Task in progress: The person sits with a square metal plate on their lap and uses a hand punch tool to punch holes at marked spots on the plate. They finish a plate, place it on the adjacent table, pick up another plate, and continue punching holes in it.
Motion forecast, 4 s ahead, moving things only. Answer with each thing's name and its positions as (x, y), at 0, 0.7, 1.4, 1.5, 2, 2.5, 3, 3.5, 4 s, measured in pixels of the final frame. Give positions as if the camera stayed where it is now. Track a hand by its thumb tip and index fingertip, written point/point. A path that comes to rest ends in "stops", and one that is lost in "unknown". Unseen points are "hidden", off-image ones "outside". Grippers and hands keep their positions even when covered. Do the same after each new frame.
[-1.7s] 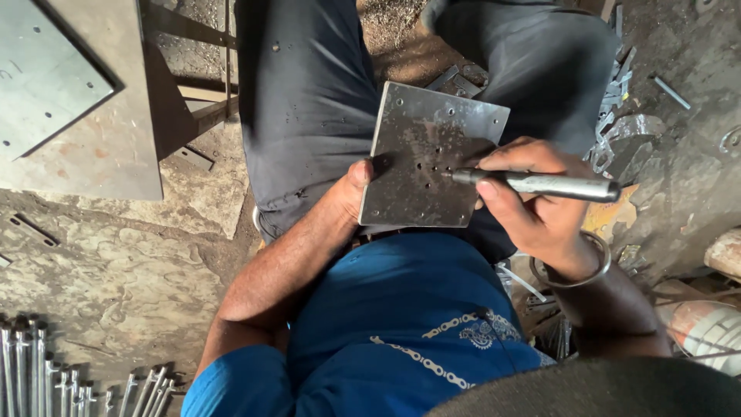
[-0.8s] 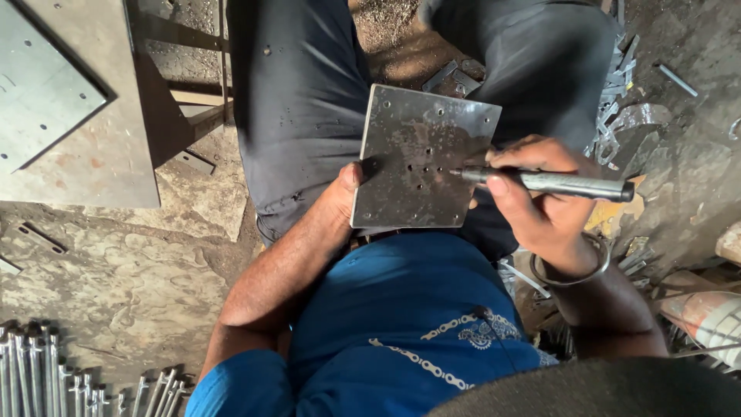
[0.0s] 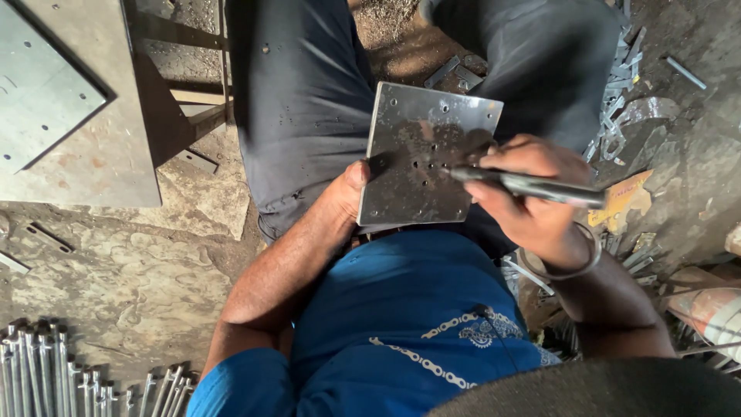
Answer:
dark square metal template plate with holes: (428, 155) (427, 151) (425, 152) (429, 152) (496, 117) (626, 105) (592, 113) (585, 105) (587, 89)
grey square metal plate with marked centre: hidden hidden hidden hidden (415, 148) (410, 131) (366, 106) (359, 151) (367, 169)
silver and black pen-shaped tool: (527, 185) (491, 206) (485, 159) (465, 146) (544, 148) hidden hidden hidden hidden
left hand: (363, 171)/(429, 158) (364, 167)/(447, 151) (351, 168)/(440, 149) (360, 166)/(431, 155) (348, 156)/(450, 131) (337, 144)/(442, 90) (238, 100)/(375, 56) (302, 44)/(370, 95) (336, 58)/(390, 114)
right hand: (462, 181)/(490, 166) (440, 195)/(458, 176) (429, 230)/(475, 133) (416, 237)/(453, 131) (479, 242)/(530, 84) (624, 188)/(614, 70) (603, 181)/(582, 78) (592, 166)/(571, 71) (602, 152)/(571, 60)

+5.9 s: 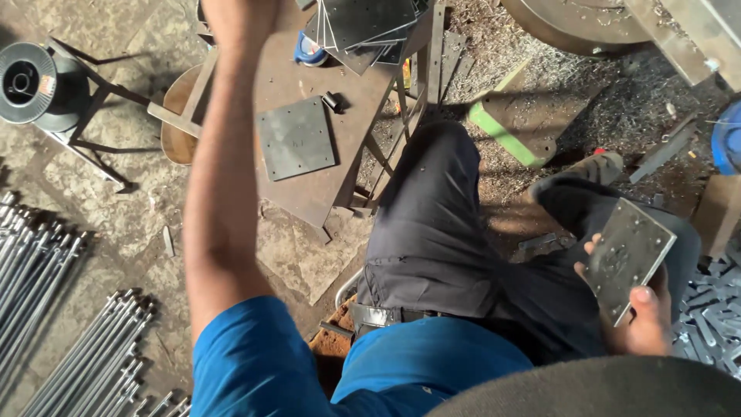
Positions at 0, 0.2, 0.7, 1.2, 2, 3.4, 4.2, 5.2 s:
dark square metal template plate with holes: (626, 259) (623, 252) (615, 240) (629, 244) (644, 258) (544, 241) (513, 269) (505, 264)
light grey square metal plate: (296, 138) (296, 138) (298, 137) (360, 132) (514, 206) (526, 239) (498, 260) hidden
silver and black pen-shaped tool: hidden hidden hidden hidden (663, 292) (576, 248) (555, 262) (539, 256)
left hand: (295, 8)/outside (298, 119)/(277, 59) (315, 176)/(302, 98) (311, 130)/(372, 100) (492, 187)/(497, 178) (519, 247)/(552, 234) (493, 257)/(540, 253) (465, 253)/(531, 268)
right hand: (633, 286)/(627, 235) (629, 281)/(626, 229) (623, 272)/(618, 221) (630, 287)/(638, 223) (594, 324)/(677, 253) (526, 303)/(565, 234) (504, 319)/(544, 248) (493, 315)/(521, 239)

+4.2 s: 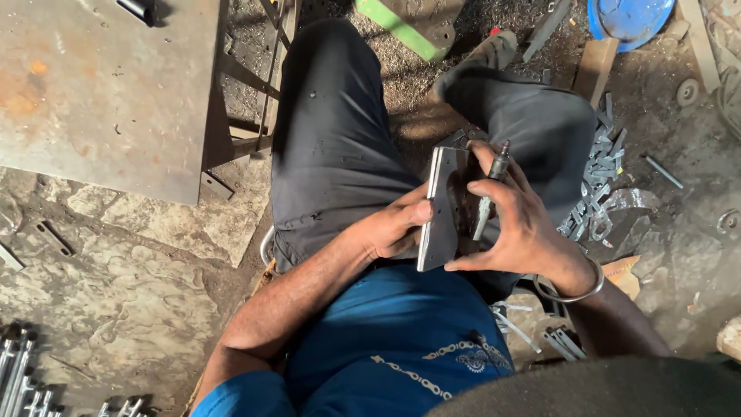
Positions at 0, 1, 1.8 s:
dark square metal template plate with holes: (447, 208) (437, 206) (430, 195)
silver and black pen-shaped tool: (490, 192) (473, 191) (483, 192)
left hand: (424, 205)/(467, 176) (392, 205)/(460, 194) (360, 192)/(460, 175)
right hand: (447, 263)/(477, 183) (436, 265)/(453, 180) (441, 272)/(478, 179)

